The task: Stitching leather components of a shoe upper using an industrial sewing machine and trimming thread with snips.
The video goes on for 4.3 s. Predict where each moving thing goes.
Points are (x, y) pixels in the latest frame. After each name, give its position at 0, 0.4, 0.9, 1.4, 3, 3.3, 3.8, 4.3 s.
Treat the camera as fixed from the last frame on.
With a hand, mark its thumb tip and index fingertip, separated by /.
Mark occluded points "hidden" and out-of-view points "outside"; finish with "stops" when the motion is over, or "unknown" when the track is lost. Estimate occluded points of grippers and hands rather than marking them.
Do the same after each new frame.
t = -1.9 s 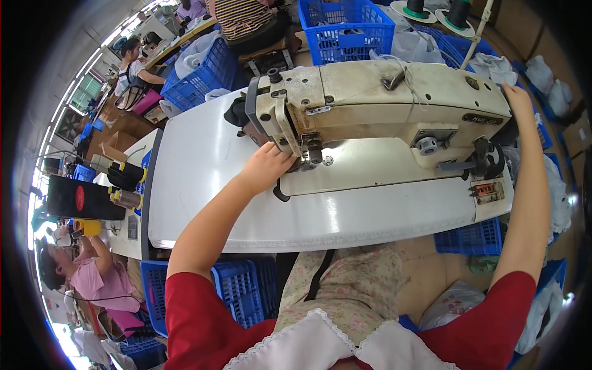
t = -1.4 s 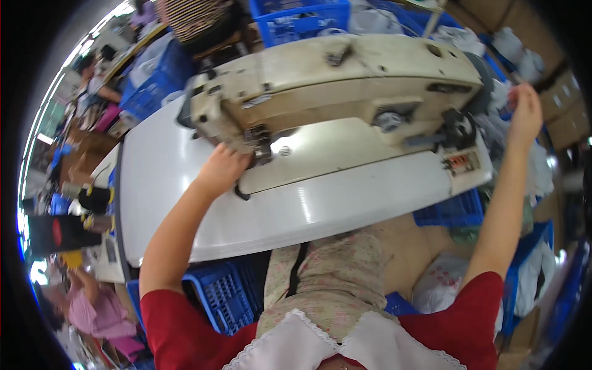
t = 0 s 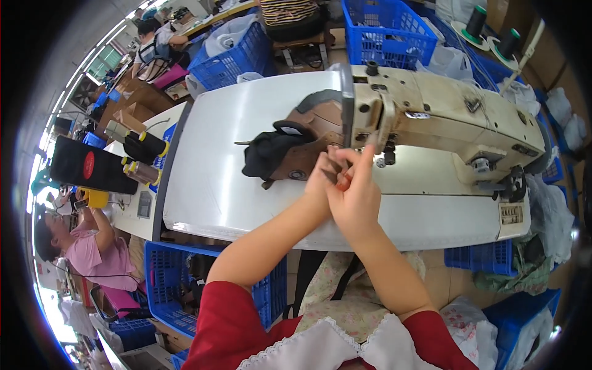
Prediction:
brown and black leather shoe upper: (296, 146) (304, 145) (264, 156) (263, 159) (301, 283) (311, 285) (311, 264) (314, 278)
orange-handled thread snips: (342, 173) (374, 174) (342, 178) (326, 171) (333, 246) (337, 246) (345, 300) (352, 334)
left hand: (341, 186)/(342, 162) (344, 180)/(342, 159) (296, 192)/(297, 172) (294, 195)/(296, 176) (289, 241)/(285, 236) (298, 249)/(293, 242) (304, 276)/(312, 270) (310, 307)/(317, 299)
right hand: (327, 171)/(372, 138) (364, 172)/(376, 156) (348, 188)/(344, 166) (336, 181)/(329, 163) (308, 261)/(309, 247) (319, 265)/(320, 257) (343, 277)/(335, 264) (356, 304)/(345, 298)

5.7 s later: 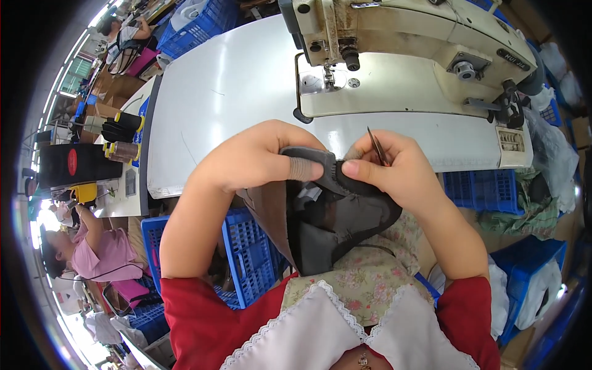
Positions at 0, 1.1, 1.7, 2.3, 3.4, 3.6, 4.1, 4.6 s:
brown and black leather shoe upper: (322, 211) (329, 180) (345, 191) (350, 193) (354, 201) stops
orange-handled thread snips: (378, 151) (392, 147) (366, 153) (362, 152) (363, 156) stops
left hand: (319, 171)/(324, 162) (321, 140)/(318, 131) (330, 145)/(332, 142) (332, 148)/(333, 143) (341, 160)/(342, 156) (342, 160)/(342, 155) (342, 163)/(340, 156) (342, 166)/(344, 161)
right hand: (344, 168)/(349, 165) (384, 156)/(390, 123) (386, 172)/(373, 137) (381, 176)/(369, 142) (386, 177)/(374, 142) (385, 178)/(375, 141) (381, 178)/(373, 143) (377, 182)/(371, 148)

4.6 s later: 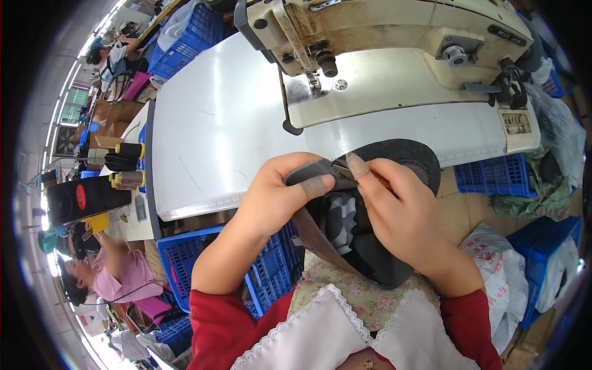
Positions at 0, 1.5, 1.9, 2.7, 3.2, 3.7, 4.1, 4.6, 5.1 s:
brown and black leather shoe upper: (352, 215) (364, 227) (359, 225) (360, 226) (359, 225) (360, 225) (363, 230) (356, 220) (356, 238)
orange-handled thread snips: (348, 171) (383, 170) (387, 173) (392, 163) (391, 166) (385, 163) (386, 172) (375, 265) (377, 313)
left hand: (330, 181)/(333, 174) (344, 194)/(339, 187) (344, 188)/(340, 183) (348, 186)/(346, 177) (348, 188)/(345, 179) (355, 194)/(347, 179) (353, 201)/(346, 185) (336, 239)/(343, 225) (342, 292)/(341, 276)
right hand: (369, 194)/(355, 162) (367, 190)/(370, 175) (366, 187)/(376, 175) (364, 181)/(372, 175) (366, 191)/(374, 184) (368, 192)/(364, 183) (373, 207)/(365, 196) (377, 240)/(369, 228) (377, 282)/(372, 282)

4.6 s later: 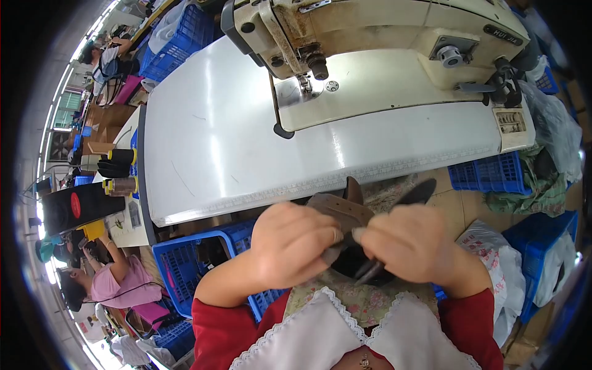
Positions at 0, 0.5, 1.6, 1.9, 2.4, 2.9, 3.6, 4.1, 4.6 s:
brown and black leather shoe upper: (350, 227) (350, 243) (364, 237) (366, 233) (368, 233) (368, 233) (369, 226) stops
orange-handled thread snips: (369, 271) (373, 317) (391, 197) (386, 181) (387, 178) (385, 181) (378, 171) (380, 166) (377, 162)
left hand: (330, 245)/(336, 232) (337, 297)/(336, 282) (349, 220)/(349, 211) (350, 208)/(346, 201) (352, 212)/(346, 202) (345, 216)/(342, 205) (345, 206)/(342, 196) (343, 196)/(344, 190) (345, 200)/(347, 195)
right hand: (372, 245)/(363, 235) (372, 287)/(367, 287) (369, 217)/(373, 209) (366, 205)/(363, 196) (370, 209)/(366, 199) (365, 212)/(362, 203) (362, 200)/(356, 193) (362, 193)/(358, 183) (358, 191)/(356, 178)

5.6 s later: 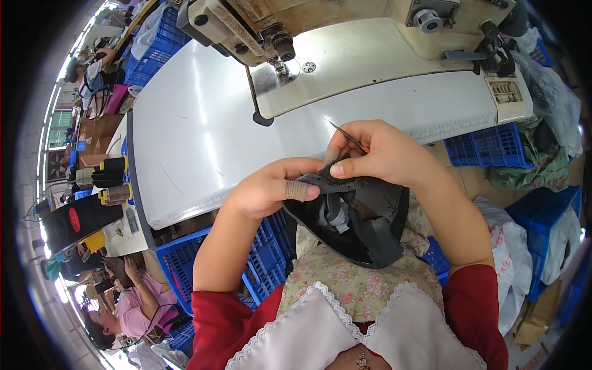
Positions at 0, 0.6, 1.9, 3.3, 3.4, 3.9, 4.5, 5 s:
orange-handled thread snips: (352, 140) (357, 138) (362, 169) (357, 167) (354, 166) (357, 169) (350, 167) (351, 166)
left hand: (316, 193)/(334, 173) (305, 204)/(337, 179) (329, 165)/(335, 161) (321, 167)/(331, 159) (320, 171)/(332, 160) stops
right hand: (333, 176)/(331, 161) (339, 169)/(332, 159) (387, 185)/(367, 156) (374, 189)/(358, 159) (374, 188)/(357, 158) (378, 189)/(361, 160) (372, 189)/(353, 158) (373, 188)/(355, 159)

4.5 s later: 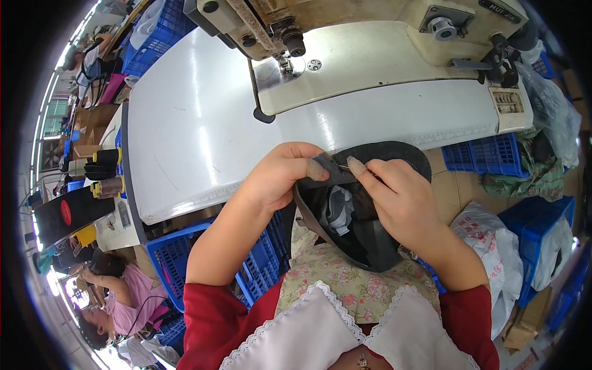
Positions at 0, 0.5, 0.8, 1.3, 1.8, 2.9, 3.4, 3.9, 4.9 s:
orange-handled thread snips: (354, 169) (355, 169) (350, 165) (351, 166) (352, 167) (380, 148) (376, 143) (371, 141) (359, 183)
right hand: (375, 192)/(358, 161) (375, 192)/(360, 162) (370, 188)/(357, 157) (372, 187)/(359, 157) (373, 189)/(359, 159) (360, 170)/(369, 157) (361, 169)/(363, 157) (358, 165)/(359, 153) (373, 164)/(374, 158)

